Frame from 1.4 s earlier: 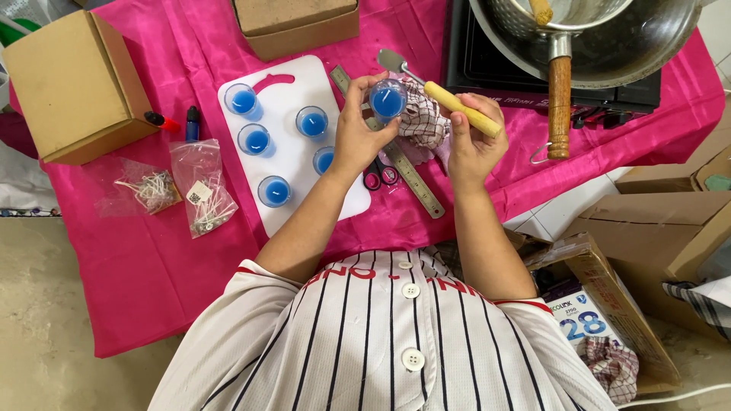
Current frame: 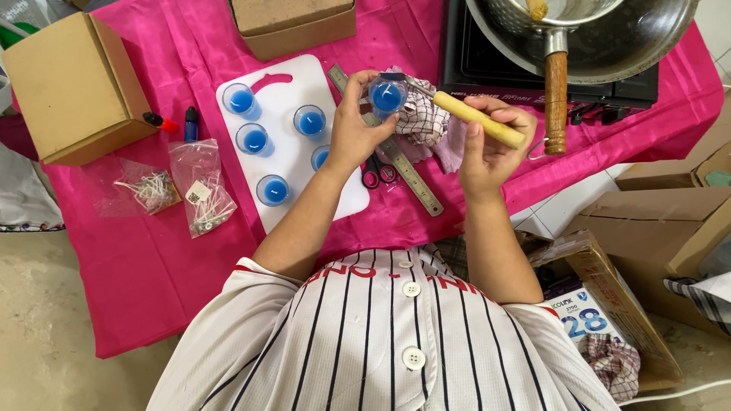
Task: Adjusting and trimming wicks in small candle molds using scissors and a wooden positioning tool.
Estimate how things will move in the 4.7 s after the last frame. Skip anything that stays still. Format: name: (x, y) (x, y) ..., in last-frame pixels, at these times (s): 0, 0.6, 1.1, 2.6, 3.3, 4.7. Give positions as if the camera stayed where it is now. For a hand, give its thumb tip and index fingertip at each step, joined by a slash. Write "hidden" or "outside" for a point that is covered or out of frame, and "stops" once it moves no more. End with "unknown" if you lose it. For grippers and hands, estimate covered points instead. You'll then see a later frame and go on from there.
metal spatula with wooden handle: (455, 106) (448, 108) (446, 111) (448, 110) (449, 108) (428, 123)
right hand: (477, 124)/(497, 117) (465, 126)/(485, 120) (463, 129)/(484, 122) (467, 128)/(486, 122) (467, 128)/(485, 120) (433, 141)/(447, 139)

